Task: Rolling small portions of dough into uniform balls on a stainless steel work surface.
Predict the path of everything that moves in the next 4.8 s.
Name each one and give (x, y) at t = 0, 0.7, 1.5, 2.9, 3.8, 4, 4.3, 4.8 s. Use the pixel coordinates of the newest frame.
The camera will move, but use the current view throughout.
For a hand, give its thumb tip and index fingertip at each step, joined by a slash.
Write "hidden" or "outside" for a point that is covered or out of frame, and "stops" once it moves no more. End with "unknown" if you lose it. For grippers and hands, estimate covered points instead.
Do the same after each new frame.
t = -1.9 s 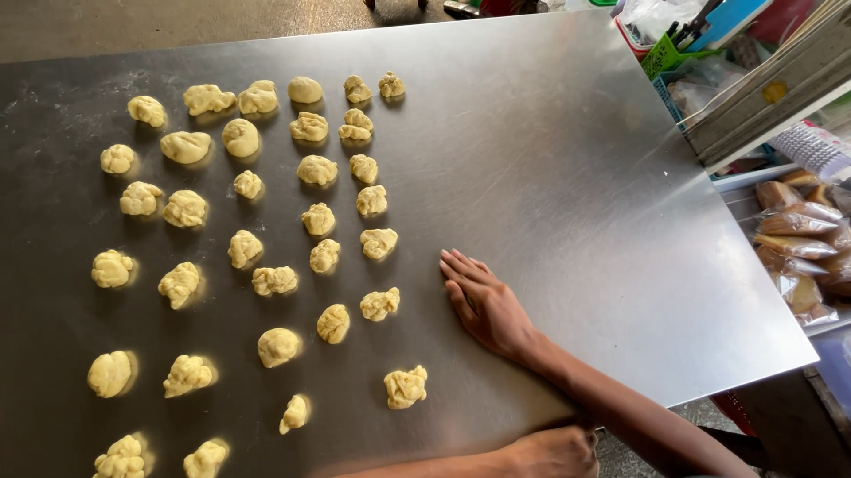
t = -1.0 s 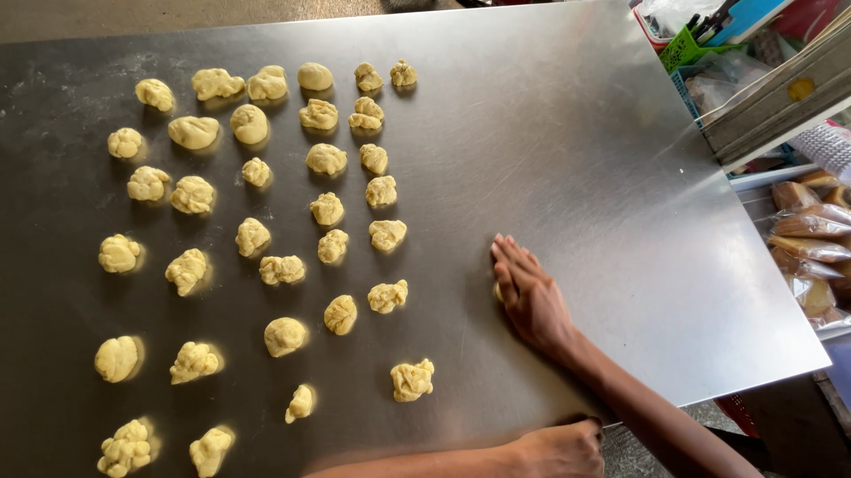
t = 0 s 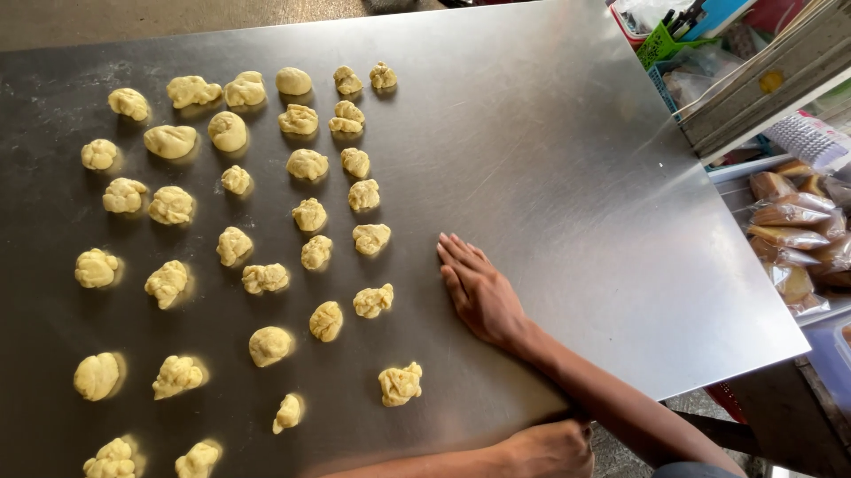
left hand: (578, 457)/(554, 467) (577, 462)/(559, 467) (578, 459)/(555, 471) (584, 449)/(578, 459) (595, 438)/(620, 423) (594, 443)/(622, 421) (602, 441)/(635, 410) (600, 442)/(633, 413)
right hand: (444, 272)/(438, 242) (445, 285)/(436, 256) (470, 290)/(463, 261) (476, 265)/(472, 237) (444, 248)/(439, 221) (465, 283)/(456, 255) (464, 226)/(459, 206) (485, 242)/(482, 217)

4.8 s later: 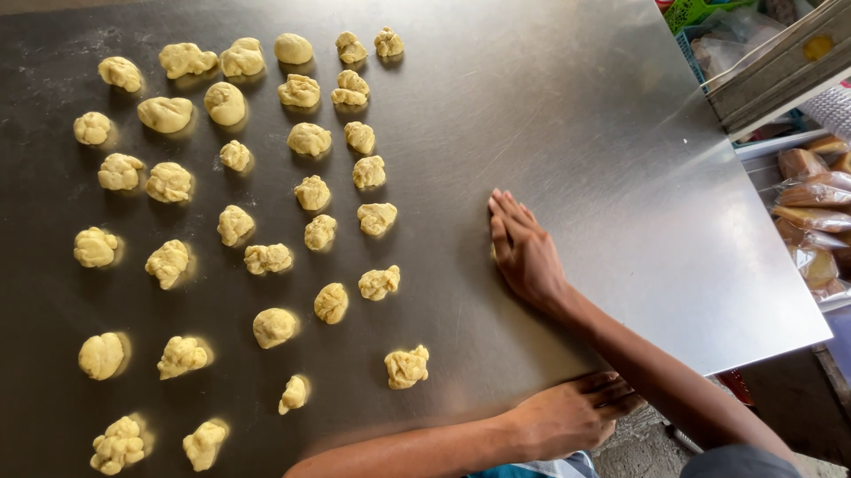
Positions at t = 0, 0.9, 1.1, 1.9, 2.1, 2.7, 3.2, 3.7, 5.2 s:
right hand: (494, 223)/(492, 196) (447, 225)/(443, 195) (478, 254)/(472, 223) (501, 217)/(497, 194) (456, 214)/(453, 188) (459, 203)/(458, 180) (481, 209)/(478, 184) (487, 244)/(479, 214) (463, 197)/(461, 174)

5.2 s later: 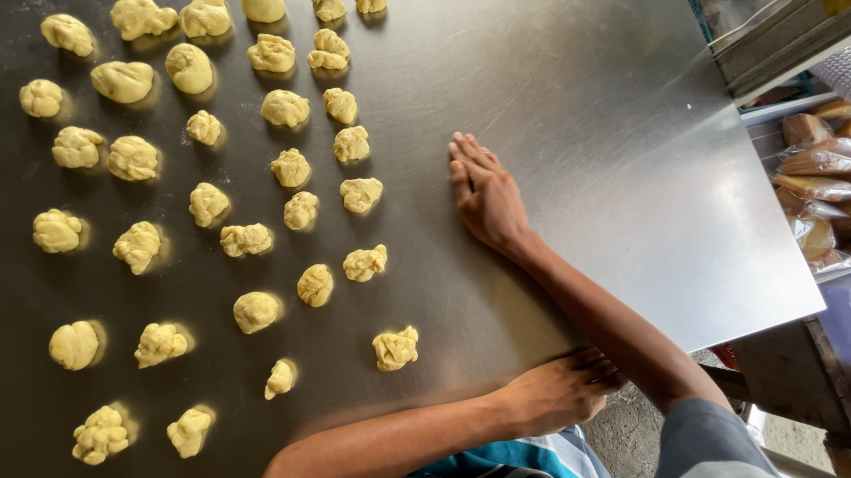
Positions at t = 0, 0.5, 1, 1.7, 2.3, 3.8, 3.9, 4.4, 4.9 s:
small yellow dough ball: hidden hidden hidden (481, 221) hidden (475, 195) (475, 196) (477, 202) (477, 218)
left hand: (599, 397)/(629, 376) (595, 399)/(628, 378) (587, 401)/(607, 393) (592, 400)/(629, 376) (596, 397)/(628, 377) (602, 393)/(628, 378) (597, 397)/(619, 384) (601, 398)/(632, 376) (598, 399)/(629, 377)
right hand: (454, 167)/(452, 142) (475, 186)/(473, 160) (470, 225)/(463, 196) (485, 202)/(483, 175) (477, 206)/(474, 180) (475, 150)/(468, 134) (446, 164)/(440, 142) (481, 161)/(473, 145) (478, 197)/(476, 168)

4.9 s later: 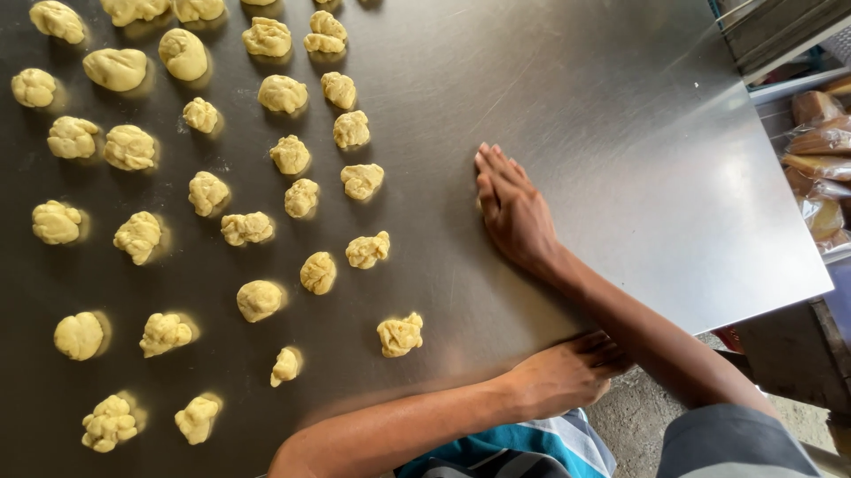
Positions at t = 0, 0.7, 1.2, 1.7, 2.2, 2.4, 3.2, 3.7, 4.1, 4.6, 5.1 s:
small yellow dough ball: (480, 203) (478, 192) hidden hidden hidden hidden (475, 189) hidden hidden hidden (467, 173)
left hand: (603, 383)/(635, 360) (603, 383)/(640, 359) (600, 383)/(640, 357) (589, 381)/(614, 373) (603, 382)/(622, 371) (598, 385)/(618, 375) (602, 381)/(637, 362) (595, 383)/(632, 363) (599, 379)/(625, 375) (602, 375)/(628, 363) (606, 381)/(634, 364)
right hand: (481, 181)/(479, 152) (477, 156)/(474, 131) (484, 187)/(477, 159) (449, 212)/(441, 181) (430, 171)/(423, 143) (473, 206)/(466, 177) (478, 154)/(474, 132) (470, 187)/(464, 161) (424, 173)/(418, 144) (441, 128)/(438, 108) (473, 134)/(465, 115)

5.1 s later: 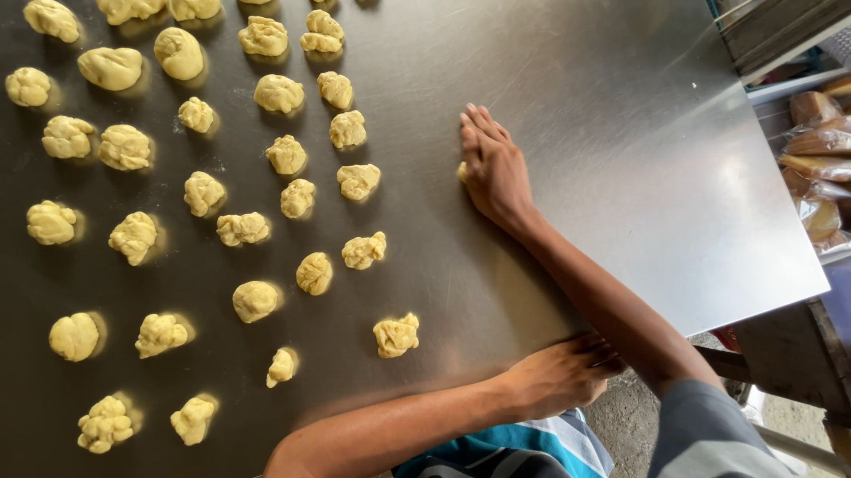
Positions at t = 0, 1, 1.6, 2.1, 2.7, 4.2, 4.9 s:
small yellow dough ball: (463, 173) hidden hidden hidden hidden (462, 207) (459, 200)
left hand: (602, 381)/(629, 363) (593, 384)/(615, 376) (588, 384)/(596, 381) (592, 380)/(617, 378) (592, 384)/(613, 378) (597, 384)/(630, 362) (598, 382)/(630, 372)
right hand: (468, 134)/(461, 115) (442, 213)/(432, 184) (442, 211)/(434, 179) (415, 191)/(409, 159) (414, 186)/(406, 155) (463, 189)/(455, 163) (460, 161)/(453, 139)

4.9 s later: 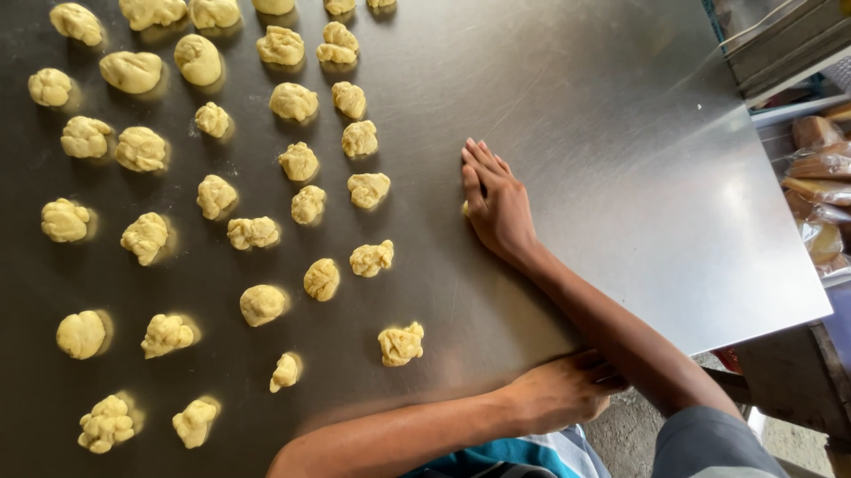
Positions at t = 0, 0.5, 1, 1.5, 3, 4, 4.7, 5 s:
left hand: (599, 395)/(631, 386) (590, 395)/(621, 382) (589, 394)/(610, 391) (596, 392)/(612, 390) (594, 395)/(626, 383) (595, 394)/(619, 393) (594, 396)/(617, 394) (597, 397)/(633, 385)
right hand: (469, 171)/(462, 149) (461, 208)/(456, 180) (430, 223)/(423, 193) (410, 195)/(402, 165) (455, 208)/(449, 179) (426, 208)/(420, 176) (439, 227)/(431, 197) (453, 163)/(451, 137)

